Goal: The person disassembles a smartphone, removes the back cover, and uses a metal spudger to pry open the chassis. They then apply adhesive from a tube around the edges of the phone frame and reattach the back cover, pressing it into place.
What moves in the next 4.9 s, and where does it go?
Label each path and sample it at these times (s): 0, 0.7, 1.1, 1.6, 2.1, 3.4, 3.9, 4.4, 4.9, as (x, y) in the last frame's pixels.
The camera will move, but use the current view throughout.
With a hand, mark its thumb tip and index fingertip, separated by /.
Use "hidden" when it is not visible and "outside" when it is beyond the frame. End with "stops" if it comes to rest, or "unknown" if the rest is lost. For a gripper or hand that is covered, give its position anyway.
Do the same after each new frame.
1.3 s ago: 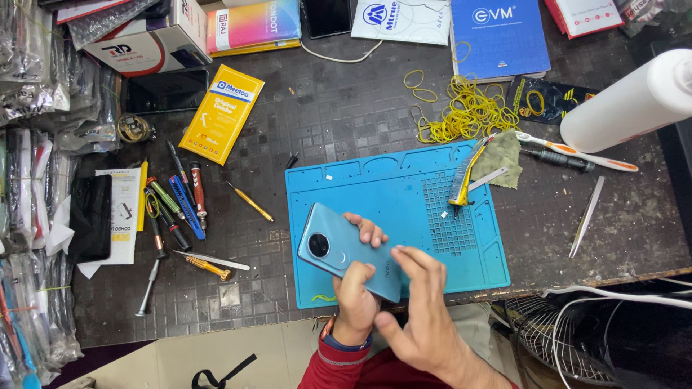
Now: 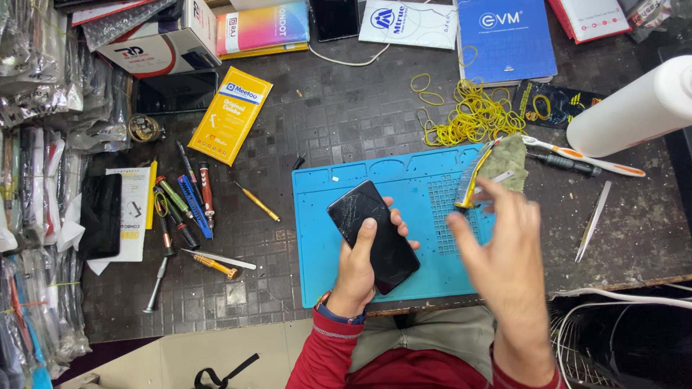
blue smartphone with cracked screen: (374, 237) (380, 237) (379, 236) (378, 237) (390, 252) (382, 244) (363, 236) (368, 232) (372, 230)
yellow rubber band: hidden hidden (477, 104) (462, 102) (396, 185) (387, 211) (374, 236) (379, 237) (371, 232)
left hand: (374, 218)/(389, 201) (381, 215)/(396, 201) (379, 213)/(396, 200) (377, 218)/(389, 194) (388, 243)/(397, 198) (385, 231)/(402, 224) (344, 218)/(360, 188) (328, 222)/(369, 193) (341, 232)/(371, 204)
right hand: (451, 222)/(478, 185) (423, 141)/(431, 127) (458, 101)/(463, 97) (457, 102)/(463, 103) (400, 196)/(402, 199) (401, 234)/(403, 221) (369, 305)/(370, 294) (372, 299)/(368, 287) (389, 281)/(389, 277)

